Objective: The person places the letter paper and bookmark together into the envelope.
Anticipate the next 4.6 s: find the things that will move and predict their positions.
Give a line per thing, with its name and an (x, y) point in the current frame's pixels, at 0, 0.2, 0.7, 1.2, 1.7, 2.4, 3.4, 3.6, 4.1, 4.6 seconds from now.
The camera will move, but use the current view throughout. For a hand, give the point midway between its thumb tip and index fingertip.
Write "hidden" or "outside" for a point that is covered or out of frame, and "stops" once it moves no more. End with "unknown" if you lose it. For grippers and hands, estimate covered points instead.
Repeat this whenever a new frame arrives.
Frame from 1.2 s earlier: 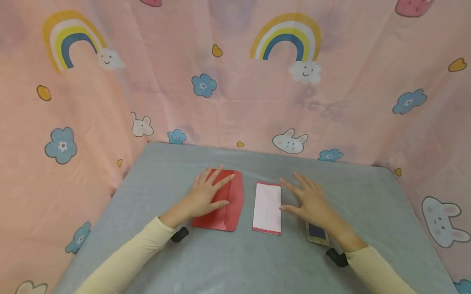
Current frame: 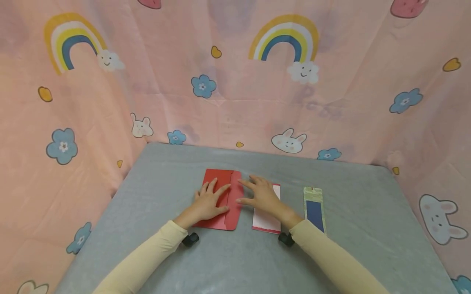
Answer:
right hand: (244, 190) (242, 190) (239, 190) (238, 189) (238, 189) (239, 191) (240, 189) (240, 189) (247, 189) (264, 189)

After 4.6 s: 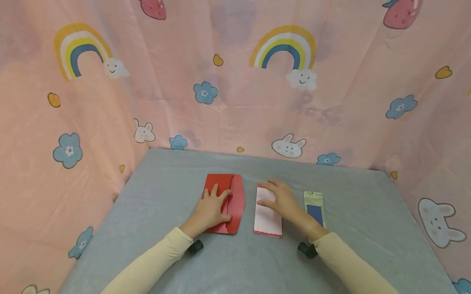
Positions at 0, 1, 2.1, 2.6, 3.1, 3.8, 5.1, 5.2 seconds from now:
folded white letter paper with red edges: (269, 212) (269, 212) (269, 212) (268, 212) (269, 212) (269, 212) (260, 201) (259, 200)
right hand: (265, 192) (279, 197) (281, 202) (280, 203) (281, 202) (281, 202) (273, 191) (271, 189)

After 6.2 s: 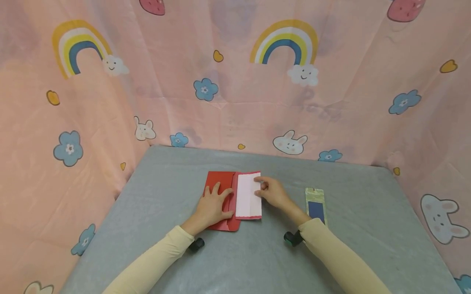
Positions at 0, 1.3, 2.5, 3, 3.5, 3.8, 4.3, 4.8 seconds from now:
folded white letter paper with red edges: (249, 196) (242, 196) stops
right hand: (261, 185) (255, 185) (250, 186) (249, 187) (249, 187) (249, 187) (250, 186) (257, 184)

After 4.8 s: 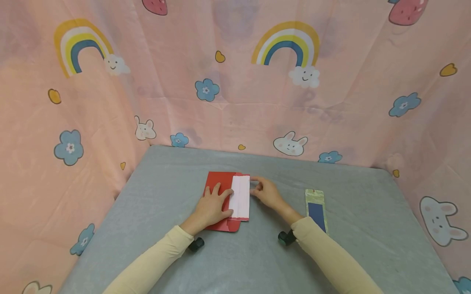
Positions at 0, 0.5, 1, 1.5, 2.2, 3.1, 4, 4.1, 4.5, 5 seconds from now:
right hand: (257, 184) (257, 186) (255, 187) (256, 188) (254, 190) (252, 191) (250, 192) (250, 191) (250, 188) (248, 187)

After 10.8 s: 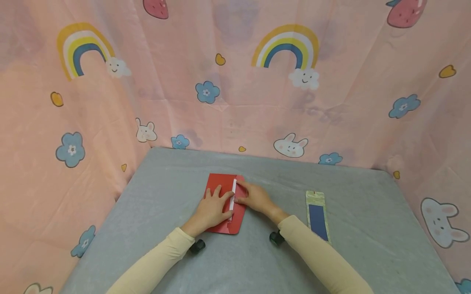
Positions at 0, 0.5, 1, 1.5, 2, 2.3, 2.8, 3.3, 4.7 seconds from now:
right hand: (243, 189) (242, 189) (242, 189) (240, 190) (240, 190) (240, 190) (244, 187) (260, 182) (319, 194)

